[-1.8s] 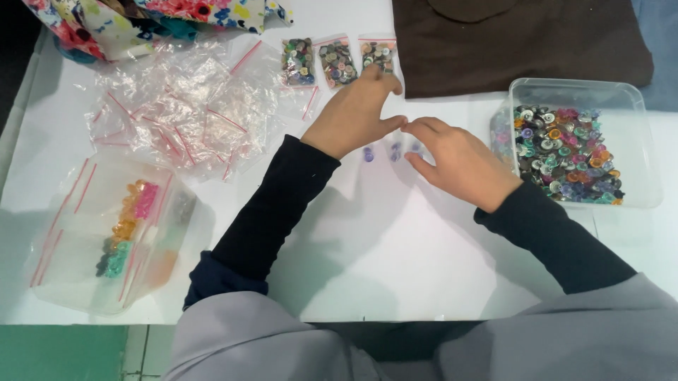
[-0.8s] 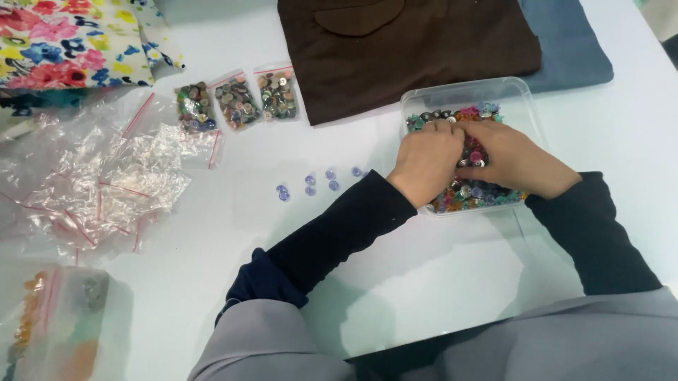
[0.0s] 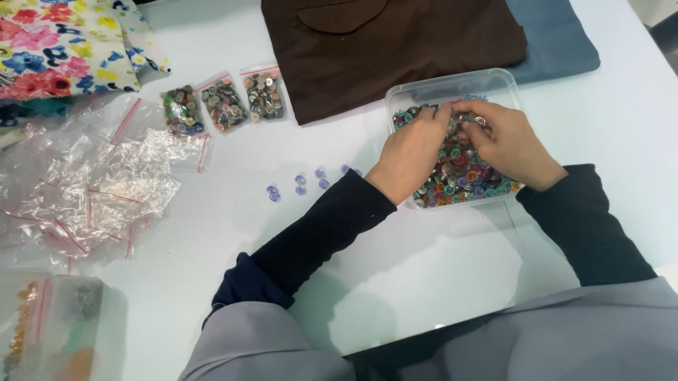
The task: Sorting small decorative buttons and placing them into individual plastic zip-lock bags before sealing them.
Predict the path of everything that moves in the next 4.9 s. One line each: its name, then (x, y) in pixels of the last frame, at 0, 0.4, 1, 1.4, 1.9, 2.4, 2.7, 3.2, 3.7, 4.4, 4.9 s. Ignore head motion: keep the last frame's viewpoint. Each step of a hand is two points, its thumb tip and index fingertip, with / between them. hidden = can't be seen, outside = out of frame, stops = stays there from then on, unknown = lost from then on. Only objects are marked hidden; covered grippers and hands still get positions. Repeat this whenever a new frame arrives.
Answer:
translucent purple button: hidden hidden hidden hidden hidden hidden hidden hidden (418, 101) (387, 110) (416, 110)
left hand: (429, 136)/(444, 108) (426, 138)/(457, 97) (451, 118)/(451, 109) (455, 114)/(454, 102) (439, 80)/(459, 95) (457, 123)/(469, 111) (441, 98)/(445, 88) (413, 100)/(419, 92) (418, 105)/(422, 98) (387, 116)/(400, 110) (416, 114)/(425, 106)
right hand: (465, 123)/(451, 106) (472, 115)/(454, 96) (449, 127)/(448, 110) (431, 151)/(437, 141) (446, 129)/(439, 137) (457, 121)/(460, 107) (459, 110)/(455, 106) (412, 142)/(413, 136) (416, 145)/(420, 132) (440, 122)/(423, 122) (407, 137)/(421, 136)

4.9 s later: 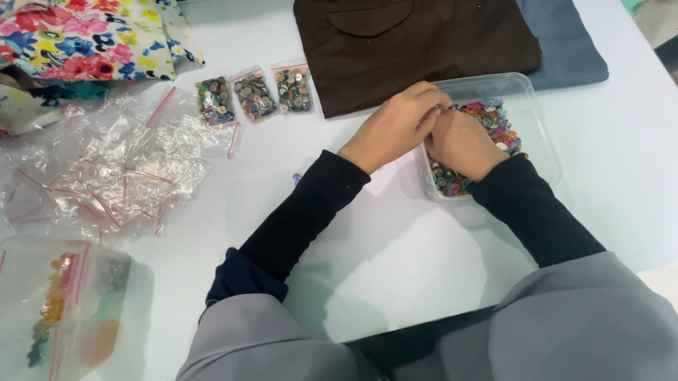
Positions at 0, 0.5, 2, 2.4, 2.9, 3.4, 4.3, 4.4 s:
small clear zip-lock bag with red seal: (217, 139) (217, 139) (217, 139) (217, 139) (213, 142) (201, 143) (247, 149) (250, 150)
translucent purple button: (439, 108) (435, 103) (262, 183) hidden hidden hidden (225, 192) (225, 192)
translucent purple button: hidden (463, 106) (267, 180) hidden hidden hidden (235, 186) (235, 186)
left hand: (439, 111)/(447, 105) (434, 109)/(445, 99) (263, 189)/(256, 183) (200, 177)/(197, 173) (190, 182)/(187, 182) (171, 149)/(178, 143) (233, 133)/(238, 140) (230, 131)/(234, 138)
right hand: (423, 137)/(437, 137) (469, 106)/(448, 106) (272, 189)/(266, 174) (218, 173)/(209, 154) (212, 188)/(195, 167) (175, 168)/(144, 130) (256, 143)/(257, 141) (257, 146)/(262, 134)

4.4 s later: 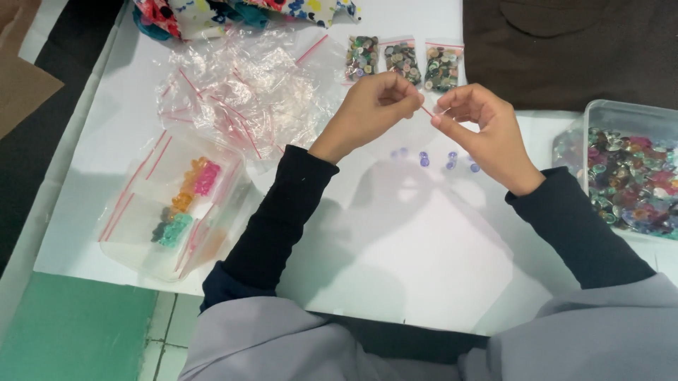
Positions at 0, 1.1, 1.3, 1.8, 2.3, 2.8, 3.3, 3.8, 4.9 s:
small clear zip-lock bag with red seal: (413, 121) (395, 121) (399, 119) (394, 123) (379, 110) (375, 109) (401, 138) (384, 118) (407, 135)
translucent purple button: (394, 155) (394, 155) (394, 155) (394, 155) (394, 155) (398, 152) (435, 116) (386, 142) hidden
translucent purple button: (404, 152) (404, 152) (404, 152) (404, 152) (404, 152) (406, 150) (439, 116) (393, 142) hidden
left hand: (421, 96)/(416, 104) (414, 111)/(408, 91) (420, 118)/(414, 100) (412, 92)/(431, 110) (387, 66)/(414, 96) (375, 69)/(402, 83) (422, 110)/(439, 112) (375, 73)/(403, 85) (410, 88)/(435, 106)
right hand: (434, 119)/(443, 109) (418, 125)/(418, 108) (416, 130)/(410, 127) (420, 130)/(414, 129) (443, 93)/(439, 83) (407, 157)/(393, 151) (439, 117)/(427, 101) (428, 165)/(426, 150) (456, 161)/(448, 147)

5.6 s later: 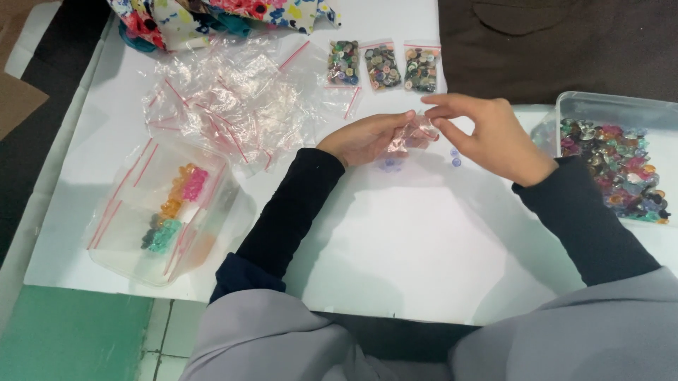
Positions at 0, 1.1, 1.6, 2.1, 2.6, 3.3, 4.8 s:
small clear zip-lock bag with red seal: (403, 145) (410, 151) (403, 145) (411, 150) (416, 129) (422, 192) (428, 136)
pair of purple buttons: (456, 158) (438, 134) hidden hidden hidden hidden hidden
pair of purple buttons: (487, 161) (487, 161) (475, 155) (433, 131) hidden hidden hidden
left hand: (415, 108)/(429, 131) (432, 118)/(443, 147) (423, 109)/(439, 134) (429, 120)/(446, 136) (412, 88)/(444, 95) (406, 106)/(422, 108) (415, 164)/(411, 157)
right hand: (437, 125)/(423, 102) (444, 137)/(436, 105) (485, 162)/(480, 162) (439, 137)/(429, 123) (443, 116)/(442, 94) (440, 215)/(422, 153) (422, 164)/(424, 155)

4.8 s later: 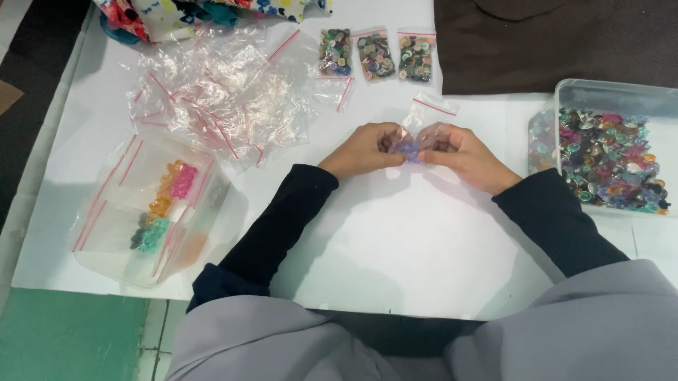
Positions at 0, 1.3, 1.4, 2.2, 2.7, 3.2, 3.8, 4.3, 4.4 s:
small clear zip-lock bag with red seal: (421, 129) (420, 127) (423, 124) (434, 134) (435, 131) (432, 118) (431, 126) (438, 129) (438, 129)
left hand: (408, 159)/(404, 151) (414, 151)/(403, 155) (414, 151)/(402, 156) (422, 148)/(410, 150) (421, 148)/(414, 150) (421, 139)/(420, 140) (424, 134)/(422, 124) (427, 136)/(429, 131) (426, 135)/(429, 129)
right hand: (415, 158)/(417, 150) (421, 146)/(417, 145) (424, 144)/(417, 145) (424, 150)/(416, 146) (426, 146)/(418, 144) (433, 137)/(428, 135) (434, 130)/(424, 127) (429, 138)/(419, 129) (429, 140)/(421, 131)

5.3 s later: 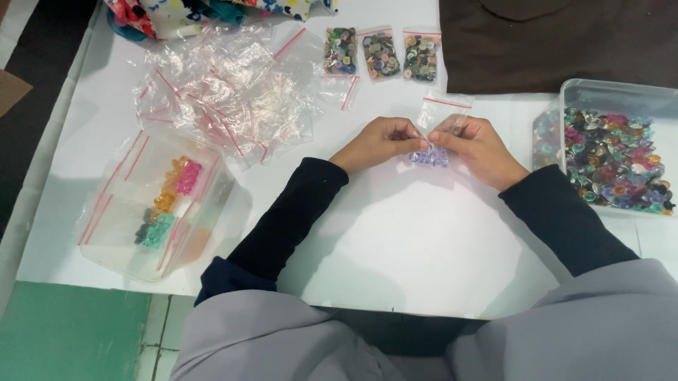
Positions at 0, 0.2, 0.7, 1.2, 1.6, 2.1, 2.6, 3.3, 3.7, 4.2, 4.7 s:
small clear zip-lock bag with red seal: (438, 131) (436, 128) (437, 126) (439, 130) (439, 129) (441, 128) (443, 126) (429, 124) (424, 133) (412, 164) (409, 174)
left hand: (427, 146)/(424, 146) (429, 145)/(425, 145) (428, 152)/(425, 148) (429, 151)/(421, 156) (431, 148)/(421, 155) (432, 155)/(427, 154) (437, 158)/(433, 146) (418, 146)/(416, 144) (412, 152)/(410, 150) (402, 186)/(400, 175) (406, 150)/(401, 153)
right hand: (428, 136)/(430, 140) (427, 141)/(425, 138) (429, 140)/(425, 131) (427, 147)/(418, 126) (424, 141)/(420, 132) (427, 144)/(422, 125) (433, 141)/(424, 118) (429, 146)/(424, 134) (423, 154)/(419, 140) (410, 154)/(408, 159) (425, 142)/(413, 153)

